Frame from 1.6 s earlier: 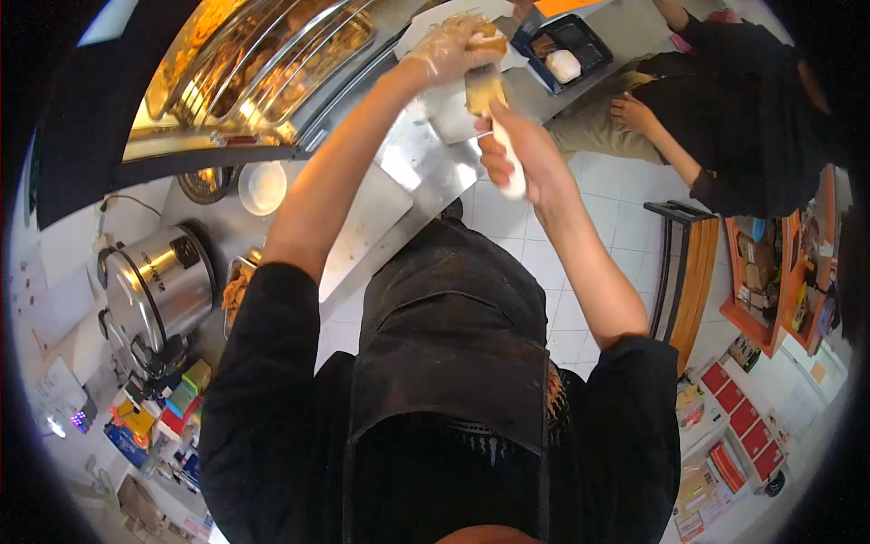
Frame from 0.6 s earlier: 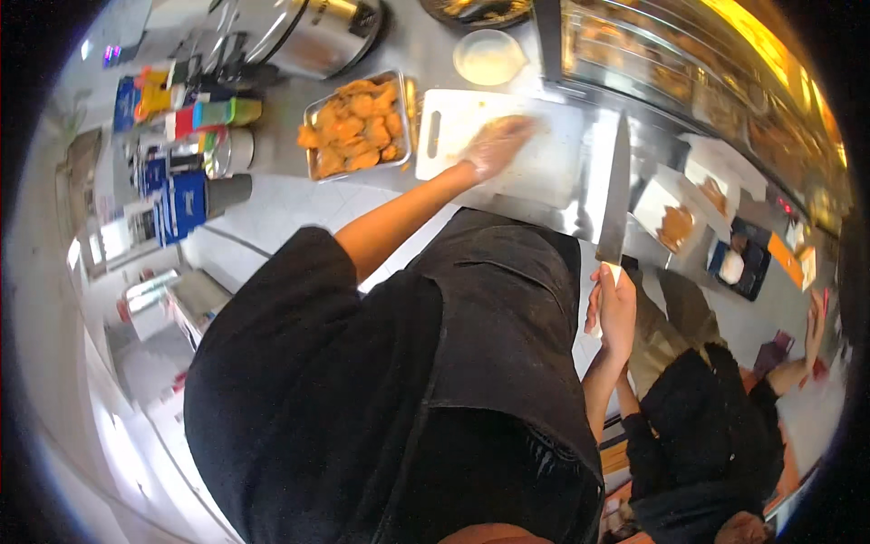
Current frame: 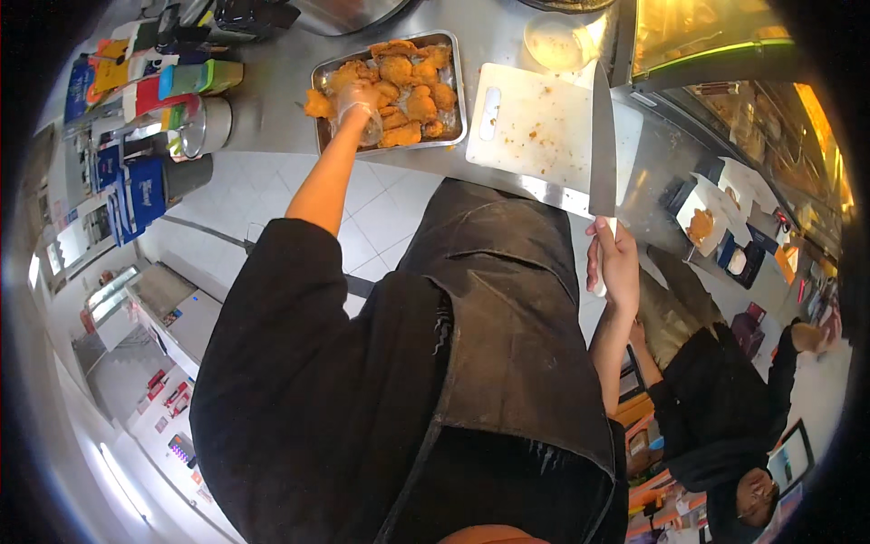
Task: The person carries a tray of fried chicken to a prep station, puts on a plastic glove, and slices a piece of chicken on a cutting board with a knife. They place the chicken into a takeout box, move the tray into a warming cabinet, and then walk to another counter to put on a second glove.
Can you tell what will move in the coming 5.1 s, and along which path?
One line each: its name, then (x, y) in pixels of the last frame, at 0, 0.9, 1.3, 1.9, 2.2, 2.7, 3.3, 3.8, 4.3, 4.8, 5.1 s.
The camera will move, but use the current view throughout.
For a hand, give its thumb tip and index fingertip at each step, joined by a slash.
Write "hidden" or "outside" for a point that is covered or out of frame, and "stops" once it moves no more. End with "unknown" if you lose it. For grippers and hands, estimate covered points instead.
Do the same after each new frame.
white-handled kitchen knife: (604, 170) (589, 172) (595, 178) (640, 235) (620, 211) (572, 167) (574, 171) (563, 168) (560, 168) stops
fried chicken fillet: hidden hidden (401, 107) (576, 148) (570, 146) (585, 152) stops
left hand: (377, 89)/(370, 92) (412, 106)/(425, 95) (411, 118)/(416, 106) (574, 143)/(574, 121) (558, 139)/(556, 133) (615, 135)/(618, 131) (619, 137)/(628, 131) (620, 134)/(621, 125) (610, 128)/(613, 122) (611, 128)/(606, 122) (610, 117)/(610, 111)
right hand: (601, 218)/(590, 235) (584, 218)/(571, 234) (585, 220)/(572, 236) (623, 264)/(608, 274) (606, 244)/(595, 257) (569, 203)/(572, 211) (566, 200)/(568, 211) (557, 204)/(562, 214) (553, 202)/(557, 211) (549, 197)/(551, 210) (547, 205)/(553, 211)

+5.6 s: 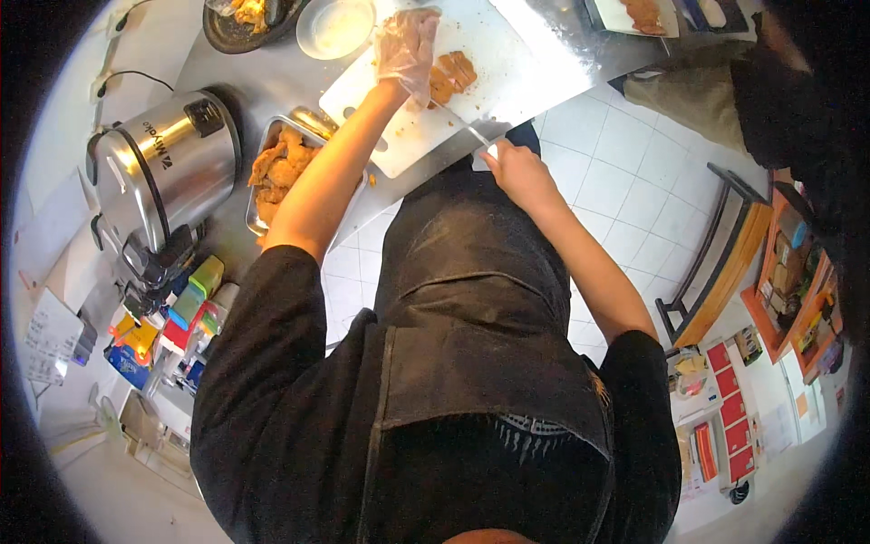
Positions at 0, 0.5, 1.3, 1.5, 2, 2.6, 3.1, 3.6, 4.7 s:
white-handled kitchen knife: (457, 120) (449, 120) (550, 142) (525, 140) (457, 120) (618, 81) (778, 67) (789, 94) (697, 23)
fried chicken fillet: (447, 78) (447, 78) (438, 83) (437, 85) (435, 90) (582, 24) (730, 25) outside outside
left hand: (431, 26)/(431, 19) (401, 31)/(399, 23) (410, 117)/(472, 82) (429, 112)/(463, 67) (451, 107)/(435, 64) (587, 60)/(586, 4) (720, 43)/(723, 2) unknown
right hand: (486, 153)/(500, 155) (474, 152)/(486, 152) (559, 184)/(570, 191) (543, 185)/(555, 197) (477, 130)/(487, 154) (606, 100)/(595, 136) (740, 79)/(729, 96) (752, 116)/(743, 132) (692, 59)/(694, 67)

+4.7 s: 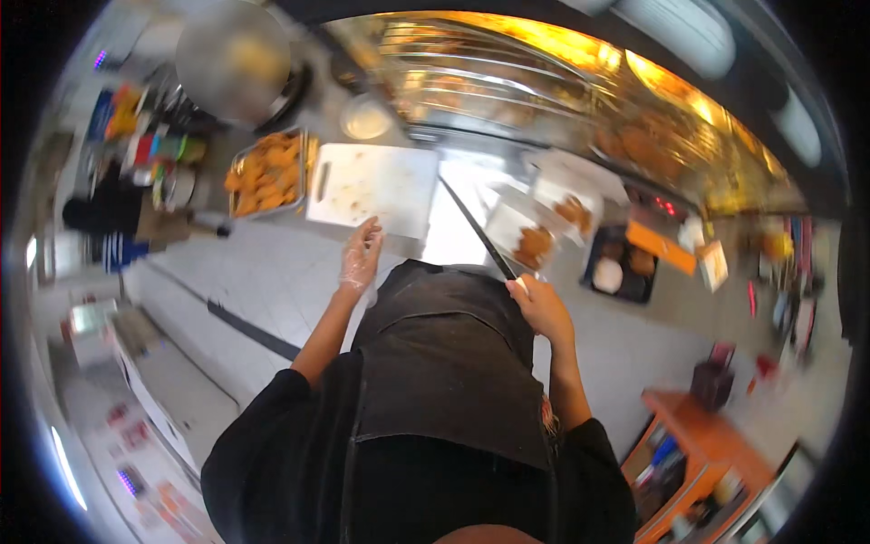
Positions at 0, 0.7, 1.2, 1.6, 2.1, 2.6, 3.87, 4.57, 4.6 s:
white-handled kitchen knife: (483, 241) (384, 85) (398, 53) stops
left hand: (381, 237)/(375, 219) (276, 192)/(274, 179) (247, 188)/(249, 178) (296, 117)/(310, 111) (349, 124)/(360, 119) (375, 167)/(377, 144) (338, 104)/(335, 94) (352, 187)/(355, 169) (346, 197)/(349, 179)
right hand: (508, 283)/(517, 295) (381, 123)/(392, 128) (389, 90)/(398, 78) (276, 175)/(285, 163) (330, 197)/(339, 189) (382, 170)/(398, 156) (418, 233)/(429, 210) (439, 317)/(430, 323) (441, 316)/(433, 323)

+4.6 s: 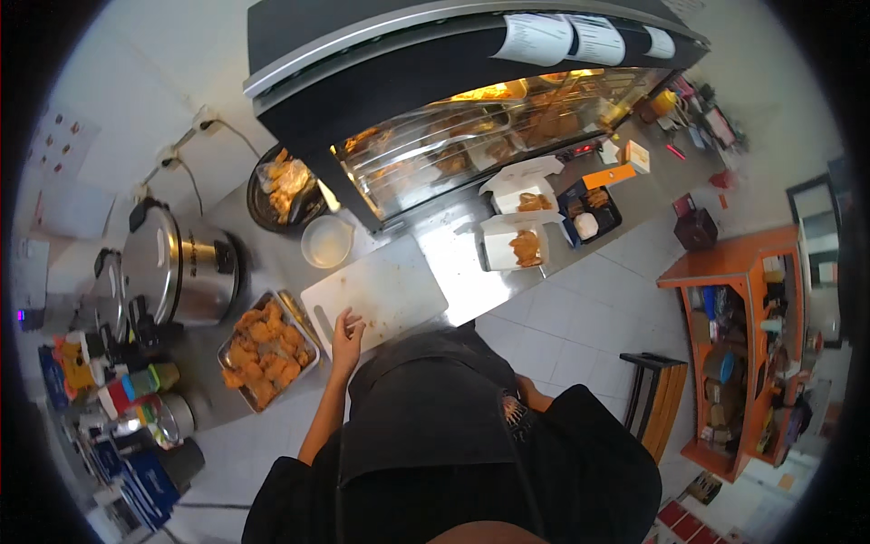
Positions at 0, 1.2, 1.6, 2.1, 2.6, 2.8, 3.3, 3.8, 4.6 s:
metal tray of fried chicken: (268, 352) (268, 352) (284, 348) (277, 353) (291, 336) (308, 330) (357, 324) (363, 307) (362, 308)
sliding glass cabinet door: (428, 152) (428, 152) (428, 152) (428, 152) (428, 152) (428, 152) (428, 152) (431, 153) (576, 105)
left hand: (359, 322)/(348, 307) (278, 402)/(270, 401) (253, 390)/(254, 389) (249, 397)/(246, 392) (256, 380)/(252, 374) (269, 371)/(265, 365) (316, 365)/(311, 359) (315, 357)/(308, 347) (311, 386)/(305, 381)
right hand: (494, 358)/(489, 369) (502, 344)/(512, 347) (342, 327)/(346, 324) (326, 322)/(327, 318) (347, 316)/(349, 311) (364, 307)/(367, 300) (426, 304)/(427, 297) (380, 200)/(383, 189) (517, 137)/(529, 132)

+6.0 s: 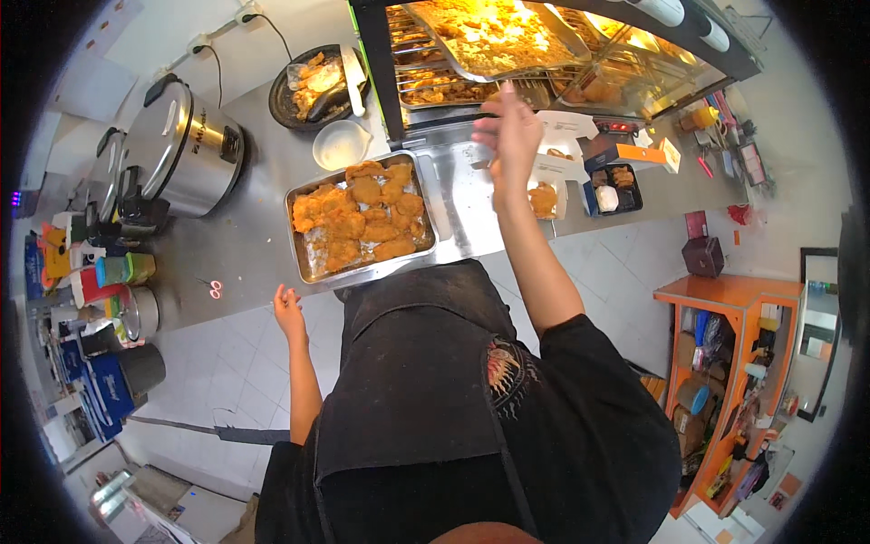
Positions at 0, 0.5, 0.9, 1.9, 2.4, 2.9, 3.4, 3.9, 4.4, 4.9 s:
metal tray of fried chicken: (360, 216) (360, 216) (360, 216) (360, 216) (367, 219) (369, 227) (465, 162) (472, 90) (485, 59) (458, 27)
metal tray with crumbs: (496, 34) (484, 74) (466, 224) (201, 270) stops
left hand: (290, 293)/(284, 286) (292, 303)/(284, 296) (284, 322)/(277, 317) (245, 380)/(244, 375) (286, 272)/(288, 265) (305, 272)/(302, 263) (401, 264)/(387, 249) (482, 166)/(469, 157) (471, 97)/(463, 103) (406, 98)/(400, 89)
right hand: (504, 83)/(490, 96) (559, 138)/(560, 139) (628, 322)/(633, 296) (259, 264)/(261, 256) (420, 208)/(424, 196) (450, 197)/(448, 194) (565, 61)/(557, 58) (558, 46)/(560, 30) (571, 52)/(576, 56) (508, 24)/(507, 30)

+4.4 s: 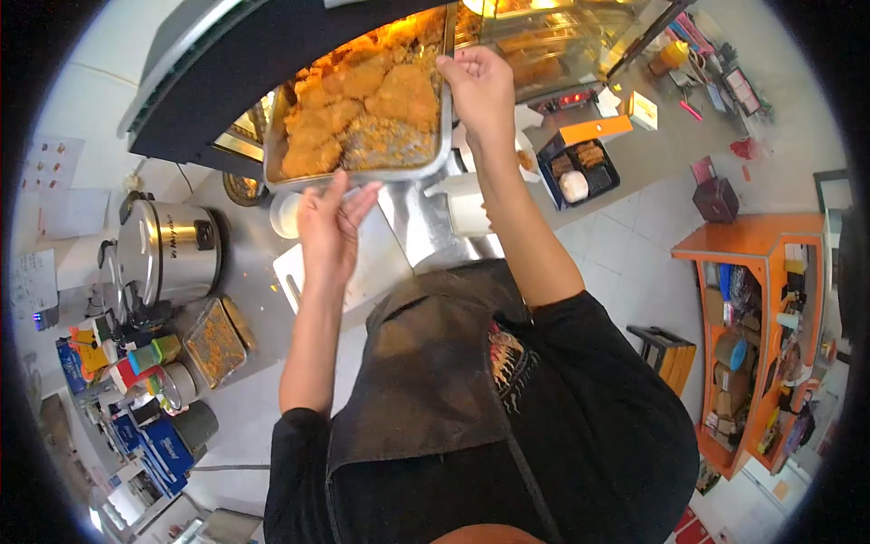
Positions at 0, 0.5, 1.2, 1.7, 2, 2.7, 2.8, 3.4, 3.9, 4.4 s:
metal tray of fried chicken: (360, 106) (322, 85) hidden hidden hidden hidden hidden hidden hidden hidden
metal tray with crumbs: (215, 344) (215, 344) (215, 344) (215, 344) (215, 344) (215, 344) (215, 344) (217, 354) (228, 443) (248, 478)
sliding glass cabinet door: (544, 48) (544, 48) (543, 37) (403, 96) (357, 118) (355, 127) (355, 127) (355, 127) hidden hidden
left hand: (337, 174)/(336, 181) (272, 212)/(280, 188) (285, 330)/(287, 312) (275, 371)/(274, 354) (277, 413)/(276, 399) (248, 457)/(250, 447) (239, 455)/(241, 446) (229, 454)/(232, 445) (246, 491)/(246, 485) (272, 526)/(274, 518)
right hand: (439, 61)/(448, 62) (350, 70)/(357, 73) (488, 88)/(502, 73) (366, 132)/(376, 125) (330, 153)/(337, 141) (265, 301)/(268, 300) (253, 310)/(258, 310) (254, 337)/(261, 337) (246, 400)/(253, 401) (239, 438)/(243, 437)

